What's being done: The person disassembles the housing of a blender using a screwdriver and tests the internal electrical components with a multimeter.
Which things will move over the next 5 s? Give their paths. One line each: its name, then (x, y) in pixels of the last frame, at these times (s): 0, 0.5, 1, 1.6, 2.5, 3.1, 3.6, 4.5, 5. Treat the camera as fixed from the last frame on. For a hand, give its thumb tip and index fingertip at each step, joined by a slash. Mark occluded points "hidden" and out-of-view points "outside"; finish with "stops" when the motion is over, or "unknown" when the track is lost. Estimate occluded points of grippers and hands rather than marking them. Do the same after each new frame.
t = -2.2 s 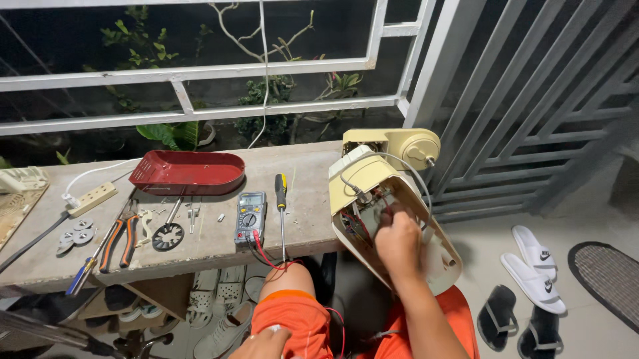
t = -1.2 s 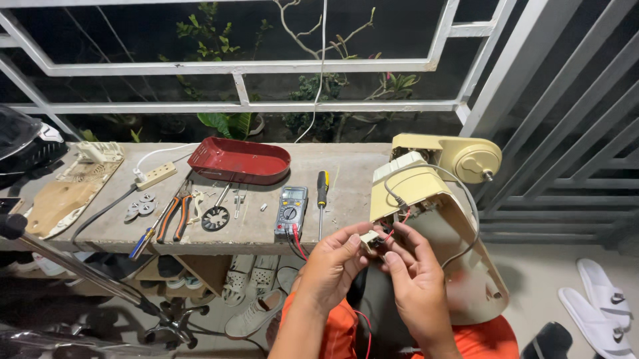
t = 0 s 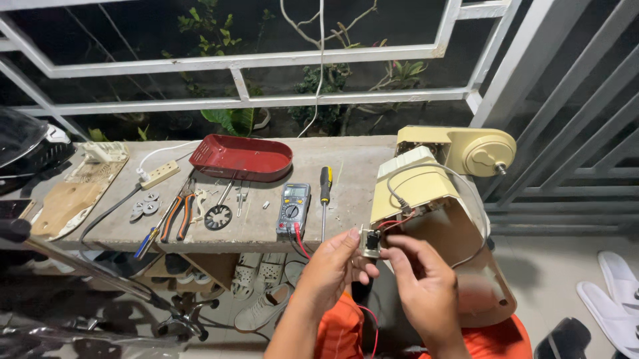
small white and black switch with wires: (370, 242) (386, 243) (427, 239) stops
red multimeter probe: hidden hidden outside (304, 352) (342, 296) (347, 297) (344, 261) (363, 300) (384, 294)
black multimeter probe: hidden hidden hidden hidden hidden hidden (335, 283) (348, 353) (371, 320)
left hand: (358, 232)/(375, 244) (344, 228)/(366, 241) (285, 259)/(297, 265) (291, 299)/(295, 307) (312, 271)/(315, 273) (313, 270)/(315, 267) (319, 291)/(335, 292) outside/(377, 338) (284, 332)/(327, 313)
right hand: (391, 254)/(387, 244) (363, 338)/(355, 336) outside (324, 354)/(326, 356) (364, 315)/(363, 315) (343, 320)/(337, 312) (338, 284)/(333, 282) (362, 325)/(356, 323) (384, 324)/(373, 319)

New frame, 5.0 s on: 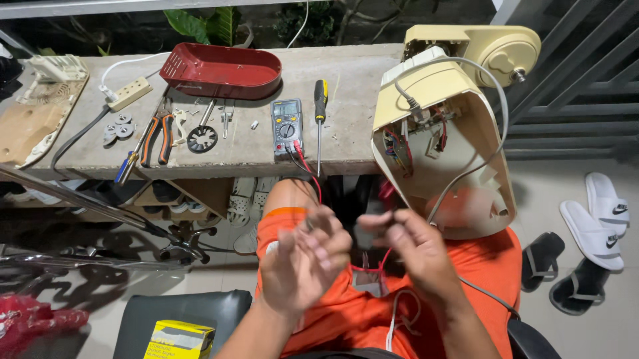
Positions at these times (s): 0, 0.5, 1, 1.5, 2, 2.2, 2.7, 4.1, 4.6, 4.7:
red multimeter probe: (387, 201) (344, 234) (348, 287) (416, 233) (416, 245) (464, 224) (439, 226) (434, 229) (428, 219) (436, 238)
black multimeter probe: (373, 227) (330, 260) (346, 311) (390, 239) (370, 245) (373, 248) (452, 225) (425, 235) (419, 224) (427, 243)
left hand: (284, 235)/(330, 217) (254, 204)/(263, 207) (258, 210)/(270, 215) (279, 221)/(300, 231) (393, 279)/(376, 233) (357, 244)/(365, 259) (419, 253)/(430, 225) (422, 221)/(420, 222) (420, 218)/(418, 219) (424, 222)/(418, 223)
right hand: (387, 230)/(375, 226) (345, 257)/(335, 257) (347, 317)/(337, 298) (418, 258)/(410, 255) (424, 266)/(416, 264) (463, 251)/(450, 236) (453, 262)/(445, 249) outside unknown

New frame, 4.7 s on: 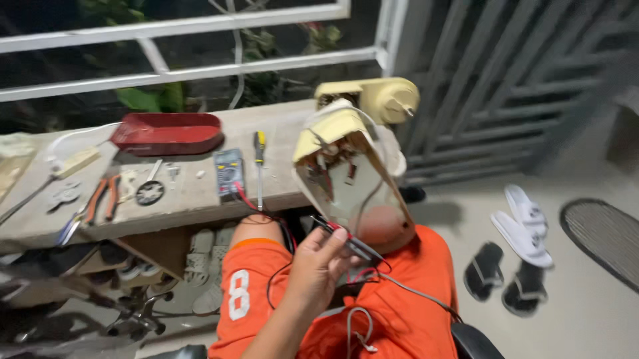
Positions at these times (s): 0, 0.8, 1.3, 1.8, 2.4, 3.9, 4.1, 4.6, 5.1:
small white and black switch with wires: (350, 175) (350, 175) (350, 175) (350, 175) (344, 187) (283, 161) (288, 166) (286, 158) (280, 159)
red multimeter probe: (352, 239) (372, 226) (380, 228) (401, 207) (409, 204) (315, 145) (313, 148) (317, 148) (326, 144)
black multimeter probe: (346, 245) (365, 232) (378, 236) (413, 227) (422, 226) (329, 161) (326, 163) (333, 161) (336, 158)
left hand: (340, 227)/(337, 230) (354, 219)/(352, 223) (349, 210)/(355, 211) (361, 196)/(344, 187) (352, 185)/(350, 190) (271, 160)/(270, 152) (280, 165)/(287, 155) (284, 156)/(290, 161) (287, 167)/(268, 139)
right hand: (330, 341)/(327, 347) (356, 218)/(352, 210) (363, 219)/(362, 209) (394, 205)/(397, 199) (401, 201)/(400, 196) (306, 140)/(303, 142) (305, 145)/(301, 145) (306, 153)/(311, 145) (314, 144)/(313, 142)

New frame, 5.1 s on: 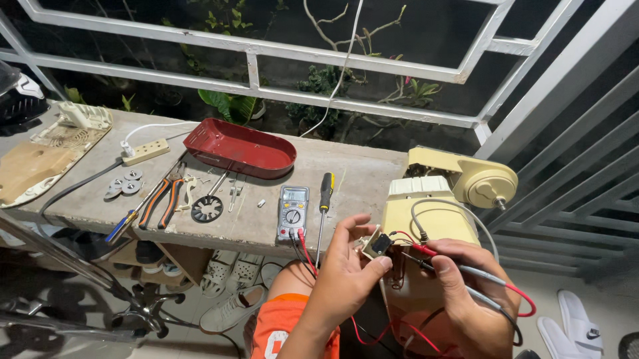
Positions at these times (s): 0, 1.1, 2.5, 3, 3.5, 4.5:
red multimeter probe: (454, 264) (445, 259) (433, 251) (433, 248) (432, 244) (424, 238)
black multimeter probe: (464, 288) (451, 282) (438, 274) (438, 271) (437, 268) (428, 260)
left hand: (387, 261)/(370, 219) (382, 266)/(365, 232) (381, 265)/(356, 226) (382, 266)/(357, 228) (380, 266)/(354, 233) (379, 264)/(361, 241)
right hand: (438, 259)/(435, 253) (431, 252)/(425, 245) (415, 244)/(411, 239) (414, 241)/(410, 238) (412, 239)/(406, 239) (409, 231)/(403, 238)

